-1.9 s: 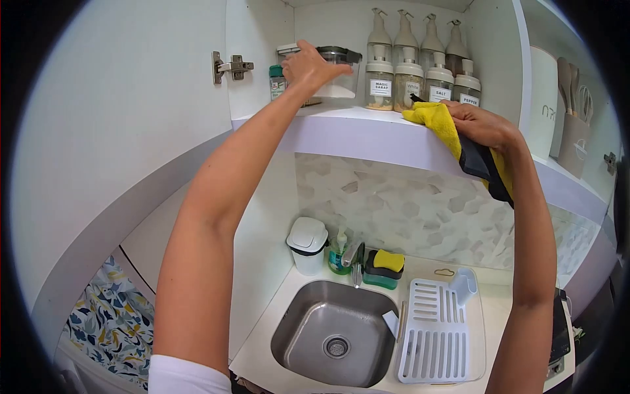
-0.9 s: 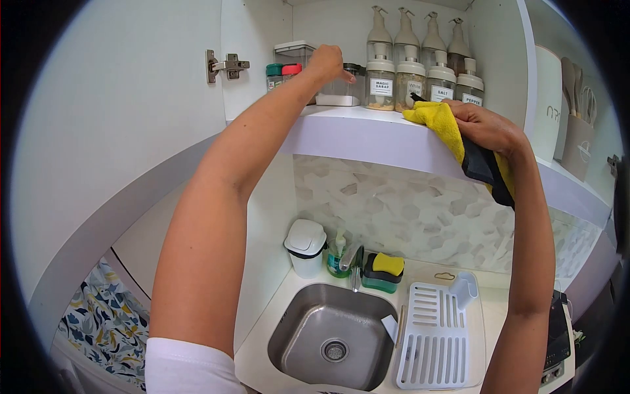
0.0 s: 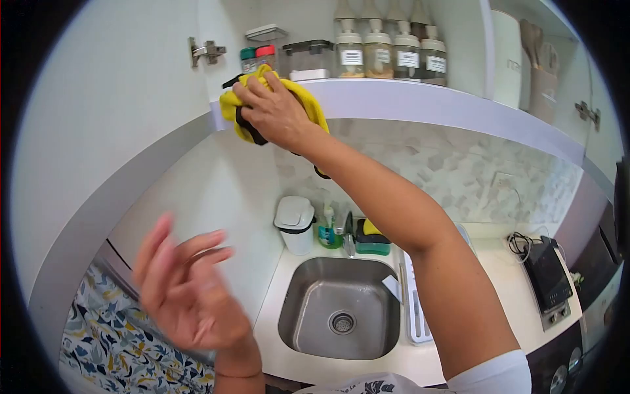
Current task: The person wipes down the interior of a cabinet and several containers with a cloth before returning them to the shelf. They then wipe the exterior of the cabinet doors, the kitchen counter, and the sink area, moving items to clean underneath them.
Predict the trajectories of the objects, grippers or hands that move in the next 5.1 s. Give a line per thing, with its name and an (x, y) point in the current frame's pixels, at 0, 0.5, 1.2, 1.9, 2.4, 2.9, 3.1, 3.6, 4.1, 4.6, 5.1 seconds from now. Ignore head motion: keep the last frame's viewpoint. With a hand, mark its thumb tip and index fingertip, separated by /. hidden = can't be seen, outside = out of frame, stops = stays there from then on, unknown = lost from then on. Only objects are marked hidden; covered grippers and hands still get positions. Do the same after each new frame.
yellow and black cloth: (258, 106) (486, 132) (543, 157) (545, 148) (519, 112) (536, 120) (547, 139) (576, 161) (578, 163) (548, 125) (556, 129)
tall white canister: (506, 59) (506, 59) (506, 59) (501, 58) (508, 40) (509, 46) (506, 55) (496, 59) (492, 52) stops
left hand: (192, 266)/(159, 233) (204, 384)/(179, 367) (490, 153)/(497, 114) (519, 78)/(478, 44) (523, 61)/(484, 21) (527, 62)/(483, 25) (527, 71)/(480, 34) (528, 82)/(479, 47) (564, 95)/(539, 77) (564, 75)/(546, 66) (576, 89)/(556, 76)
right hand: (255, 116)/(256, 113) (494, 137)/(494, 116) (549, 151)/(553, 133) (553, 130)/(547, 123) (491, 92)/(488, 88) (517, 113)/(507, 106) (547, 136)/(535, 119) (575, 149)/(578, 138) (579, 148)/(580, 140) (536, 110)/(535, 108) (552, 120)/(548, 117)

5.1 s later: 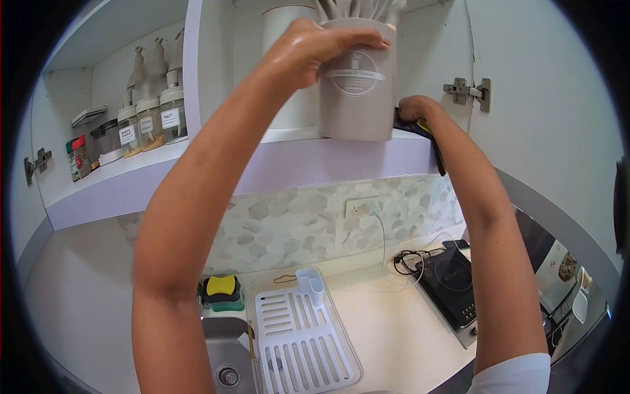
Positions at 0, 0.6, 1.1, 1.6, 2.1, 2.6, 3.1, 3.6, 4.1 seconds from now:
yellow and black cloth: (418, 128) (407, 130) (445, 268) (410, 380) (418, 389) outside outside (407, 385) (411, 390)
beige utensil holder with utensils: (356, 79) (340, 97) (365, 337) (388, 372) (402, 379) (402, 382) (403, 379) (403, 381) (406, 387)
left hand: (391, 48)/(362, 48) (353, 15)/(342, 32) (412, 363)/(368, 267) (399, 384)/(383, 349) (412, 388)/(408, 361) (416, 388)/(409, 361) (415, 388)/(408, 367) outside/(401, 359) outside/(414, 368)
right hand: (408, 119)/(405, 117) (367, 118)/(349, 120) (447, 263)/(448, 212) (413, 363)/(412, 345) (421, 372)/(426, 357) (395, 393)/(423, 370) (400, 392)/(424, 376) (417, 349)/(406, 347) (423, 370)/(414, 364)

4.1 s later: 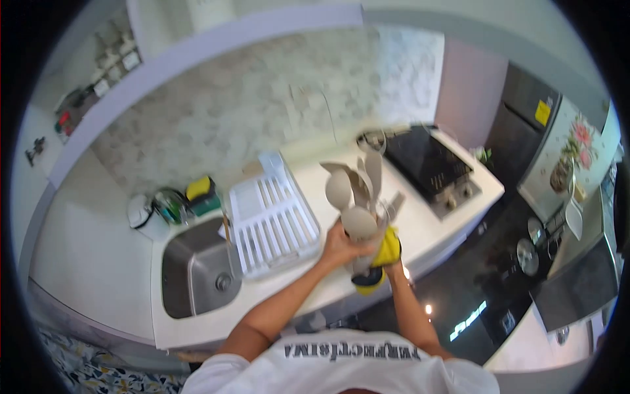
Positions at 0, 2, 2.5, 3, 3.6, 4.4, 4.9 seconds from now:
yellow and black cloth: (381, 258) hidden hidden (360, 241) (355, 247) (172, 313) hidden
beige utensil holder with utensils: (362, 241) hidden hidden outside outside outside outside

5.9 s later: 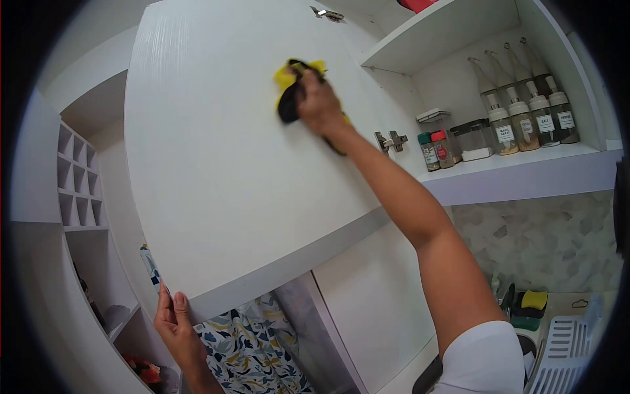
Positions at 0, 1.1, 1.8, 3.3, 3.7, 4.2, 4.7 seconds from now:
yellow and black cloth: (298, 91) (179, 164) (325, 242) (406, 179) (395, 268) hidden hidden
lavender cabinet door with white inner face: (251, 148) (255, 152) (256, 161) (259, 174) (292, 181) (467, 72) (466, 70)
left hand: (178, 293)/(165, 276) (179, 292)/(170, 277) (173, 298)/(166, 279) (173, 311)/(162, 288) (208, 391)/(168, 331) unknown
right hand: (299, 88)/(306, 74) (174, 187)/(161, 167) (317, 254)/(328, 225) (391, 162)/(399, 154) (382, 253)/(384, 222) unknown

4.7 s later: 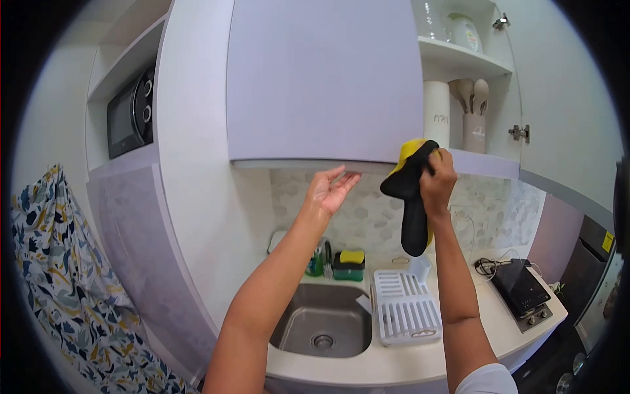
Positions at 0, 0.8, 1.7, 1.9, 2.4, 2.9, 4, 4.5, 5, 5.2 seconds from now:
yellow and black cloth: (411, 187) (330, 102) (237, 144) (255, 176) (372, 177) (389, 184) (494, 190) (472, 180) (401, 185) (367, 174)
left hand: (340, 166)/(344, 169) (325, 186)/(329, 180) (281, 252)/(287, 243) (288, 259)/(293, 248) (289, 267)/(294, 257) (325, 282)/(332, 271) (460, 289)/(457, 282) (385, 303)/(382, 295) (373, 312)/(369, 304) (355, 310)/(351, 301)
right hand: (423, 162)/(422, 149) (331, 96)/(318, 86) (231, 137)/(234, 128) (261, 173)/(257, 165) (370, 171)/(372, 158) (391, 183)/(387, 171) (515, 179)/(510, 171) (460, 140)/(451, 132) (380, 169)/(378, 167) (333, 158)/(333, 152)

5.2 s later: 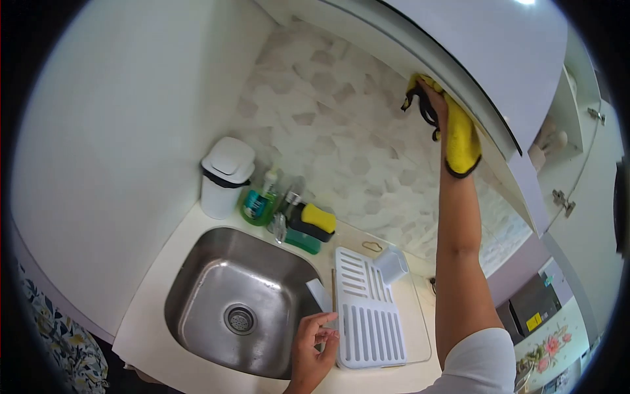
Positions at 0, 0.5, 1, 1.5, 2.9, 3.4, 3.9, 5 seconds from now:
yellow and black cloth: (453, 126) (306, 29) (482, 160) (541, 263) (607, 261) (576, 267) (580, 212) (580, 269)
left hand: (337, 334)/(334, 318) (302, 334)/(296, 316) (387, 347)/(387, 325) (515, 344)/(523, 330) (576, 288)/(576, 286) (579, 286)/(580, 289) (578, 288)/(578, 290) (573, 287)/(576, 285)
right hand: (417, 69)/(416, 61) outside (462, 91)/(468, 67) (542, 246)/(546, 236) (608, 256)/(608, 249) (575, 261)/(574, 253) (575, 199)/(576, 188) (574, 279)/(575, 264)

